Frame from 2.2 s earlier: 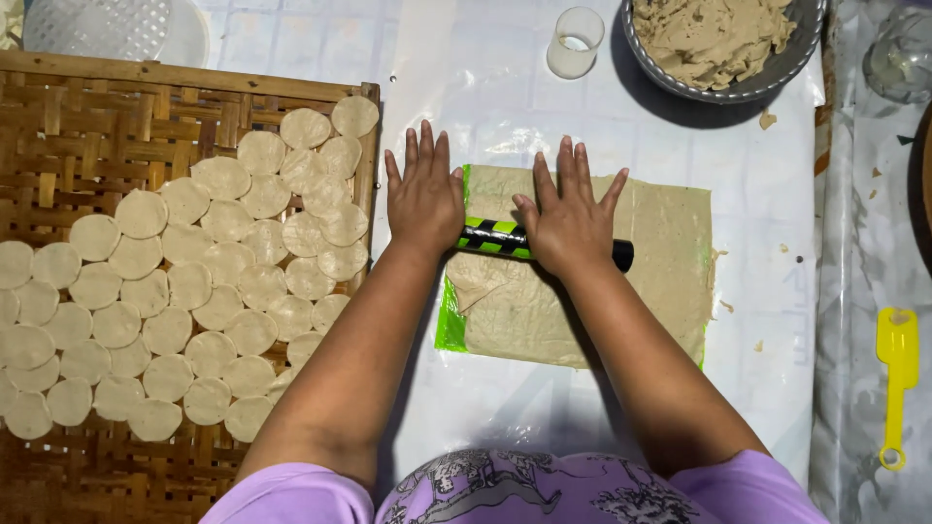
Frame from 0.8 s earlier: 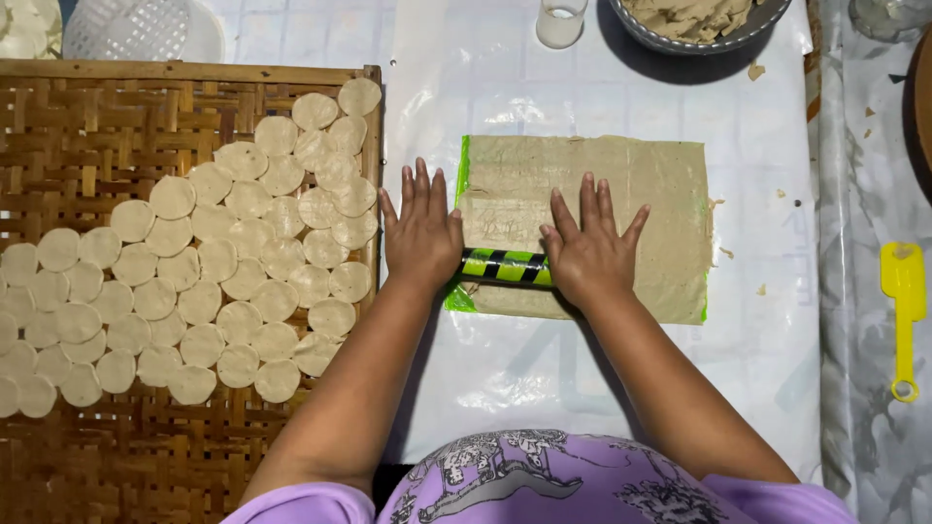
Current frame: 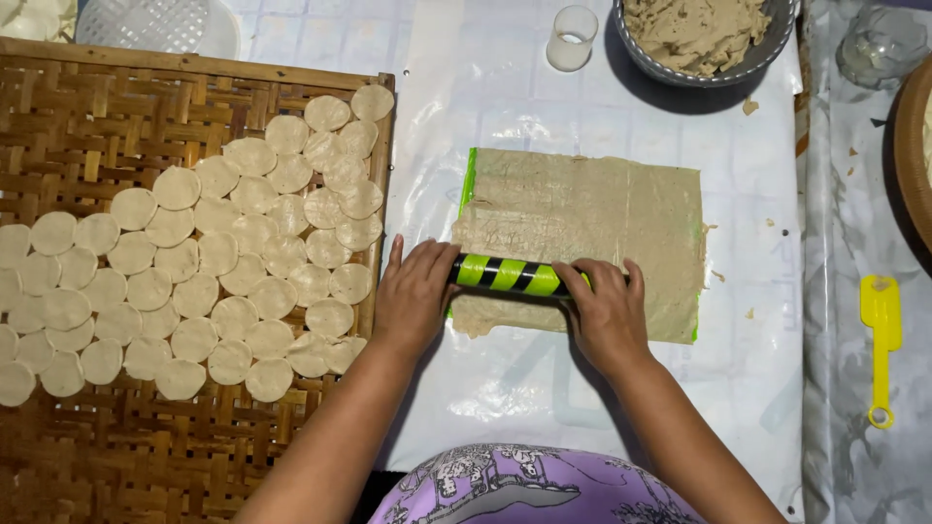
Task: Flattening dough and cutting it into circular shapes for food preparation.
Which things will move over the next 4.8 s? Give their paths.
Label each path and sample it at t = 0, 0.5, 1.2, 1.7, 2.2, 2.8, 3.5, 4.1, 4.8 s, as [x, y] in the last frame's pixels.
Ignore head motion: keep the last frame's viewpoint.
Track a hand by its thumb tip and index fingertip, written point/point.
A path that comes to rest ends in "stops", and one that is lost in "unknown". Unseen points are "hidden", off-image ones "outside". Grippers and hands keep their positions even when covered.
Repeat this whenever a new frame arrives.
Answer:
green and black striped rolling pin: [524, 277] [516, 204] [524, 214] [519, 155] [521, 161] [516, 272] [531, 342] [810, 253] [785, 244]
left hand: [458, 289]/[455, 248] [468, 151]/[453, 114] [456, 186]/[435, 144] [475, 121]/[463, 90] [438, 96]/[423, 56] [473, 249]/[454, 208] [481, 345]/[471, 300] [486, 342]/[463, 297] [490, 336]/[465, 289]
right hand: [564, 304]/[557, 266] [537, 169]/[557, 131] [534, 249]/[552, 205] [531, 125]/[550, 100] [549, 200]/[557, 163] [534, 264]/[552, 219] [562, 361]/[549, 317] [778, 309]/[829, 276] [624, 103]/[636, 59]

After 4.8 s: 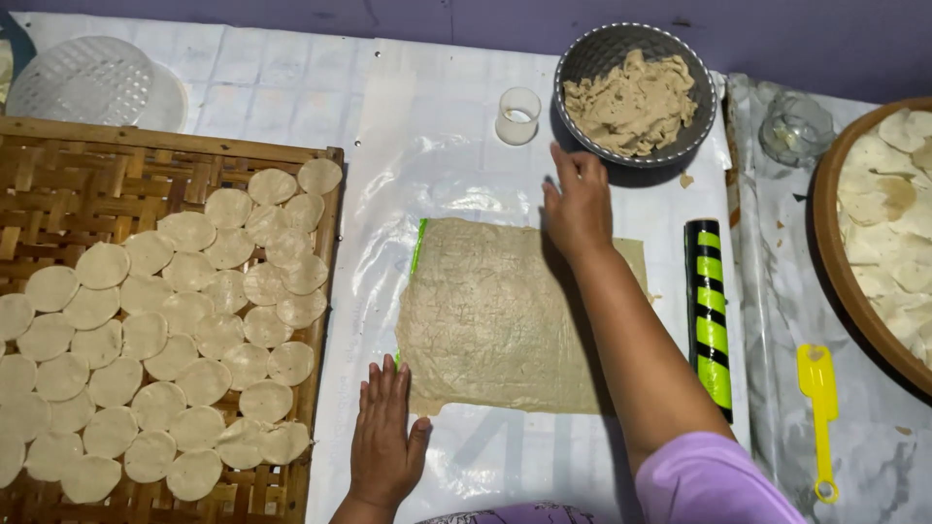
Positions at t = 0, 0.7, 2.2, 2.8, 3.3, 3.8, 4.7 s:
translucent round dough cutter: [517, 115] [509, 275] [422, 358] [475, 351] [474, 361] [475, 365] [522, 373]
left hand: [424, 415]/[399, 365] [391, 397]/[374, 353] stops
right hand: [550, 185]/[557, 147] [513, 297]/[518, 291] [404, 381]/[414, 348] [453, 367]/[466, 327] [446, 389]/[462, 357] [452, 380]/[463, 347] [496, 393]/[510, 367]

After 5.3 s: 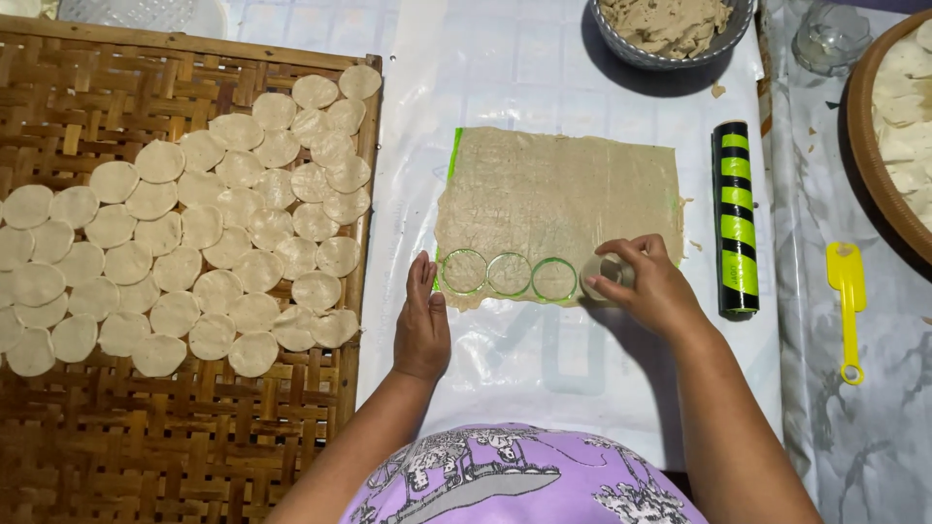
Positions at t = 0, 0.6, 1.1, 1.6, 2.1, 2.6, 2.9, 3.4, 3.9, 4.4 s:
translucent round dough cutter: [606, 277] [599, 278] [660, 284] [659, 290] [558, 233] [459, 230] [458, 227] [500, 222] [509, 232] [554, 227]
left hand: [437, 290]/[418, 254] [437, 292]/[418, 257] [431, 293]/[416, 258] [421, 280]/[419, 259] [425, 295]/[427, 271] stops
right hand: [589, 283]/[600, 255] [581, 281]/[597, 259] [646, 285]/[656, 257] [638, 296]/[650, 273] [539, 240]/[547, 209] [442, 240]/[447, 211] [442, 242]/[446, 213] [483, 227]/[490, 201] [494, 242]/[501, 219] [535, 230]/[544, 206]

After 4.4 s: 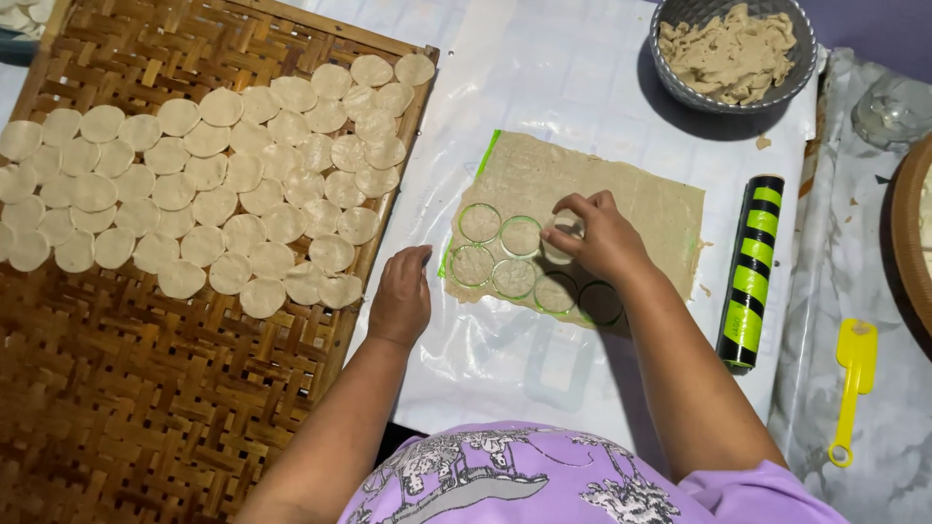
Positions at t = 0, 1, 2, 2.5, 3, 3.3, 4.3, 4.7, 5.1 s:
translucent round dough cutter: [564, 236] [612, 247] [664, 264] [657, 267] [562, 196] [498, 180] [543, 192] [542, 198] [578, 194]
right hand: [543, 235]/[559, 214] [590, 242]/[609, 223] [646, 255]/[665, 239] [637, 262]/[655, 248] [543, 193]/[562, 173] [479, 182]/[495, 162] [525, 186]/[544, 170] [521, 197]/[537, 184] [560, 186]/[578, 170]

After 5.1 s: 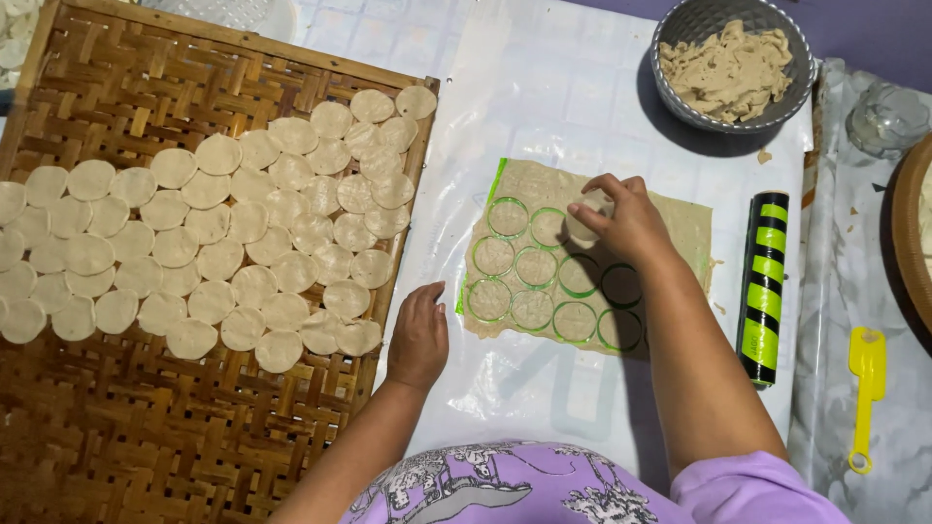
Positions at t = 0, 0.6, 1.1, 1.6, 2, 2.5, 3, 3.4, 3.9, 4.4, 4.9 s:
translucent round dough cutter: [587, 218] [596, 233] [642, 243] [638, 244] [688, 251] [683, 255] [702, 223] [699, 218] [694, 218] [652, 206] [650, 207]
right hand: [569, 212]/[584, 194] [574, 229]/[589, 217] [623, 232]/[640, 218] [618, 236]/[635, 226] [674, 236]/[693, 224] [665, 243]/[682, 236] [692, 204]/[710, 198] [684, 203]/[701, 198] [679, 202]/[700, 195] [638, 193]/[657, 188] [638, 192]/[658, 189]

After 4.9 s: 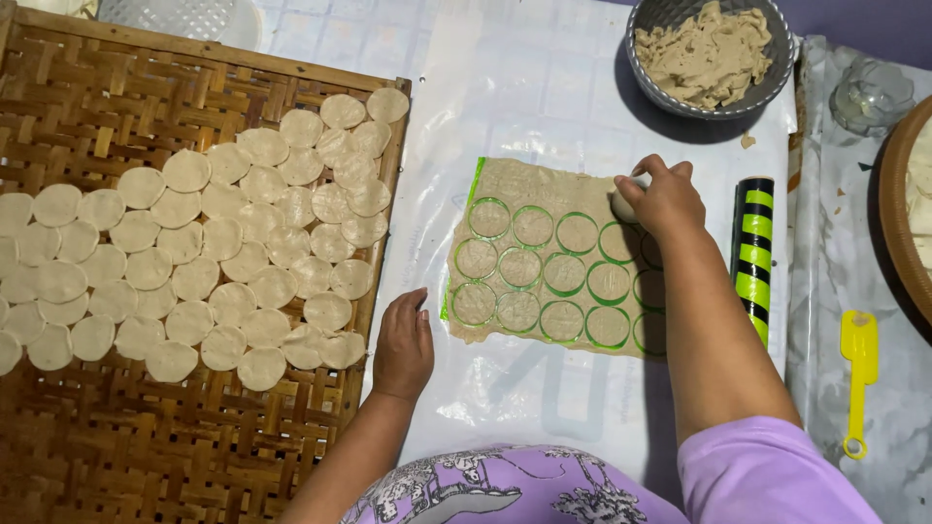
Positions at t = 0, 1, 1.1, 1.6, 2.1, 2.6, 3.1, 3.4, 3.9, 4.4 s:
translucent round dough cutter: [629, 198] [584, 189] [577, 184] [541, 182] [540, 180] [499, 169] [531, 139] [570, 124] stops
right hand: [618, 182]/[638, 177] [571, 177]/[592, 168] [563, 172]/[584, 162] [529, 177]/[547, 166] [525, 171]/[544, 159] [488, 166]/[505, 154] [517, 129]/[537, 118] [588, 146]/[616, 116] [743, 286]/[741, 273] [799, 364]/[831, 338]

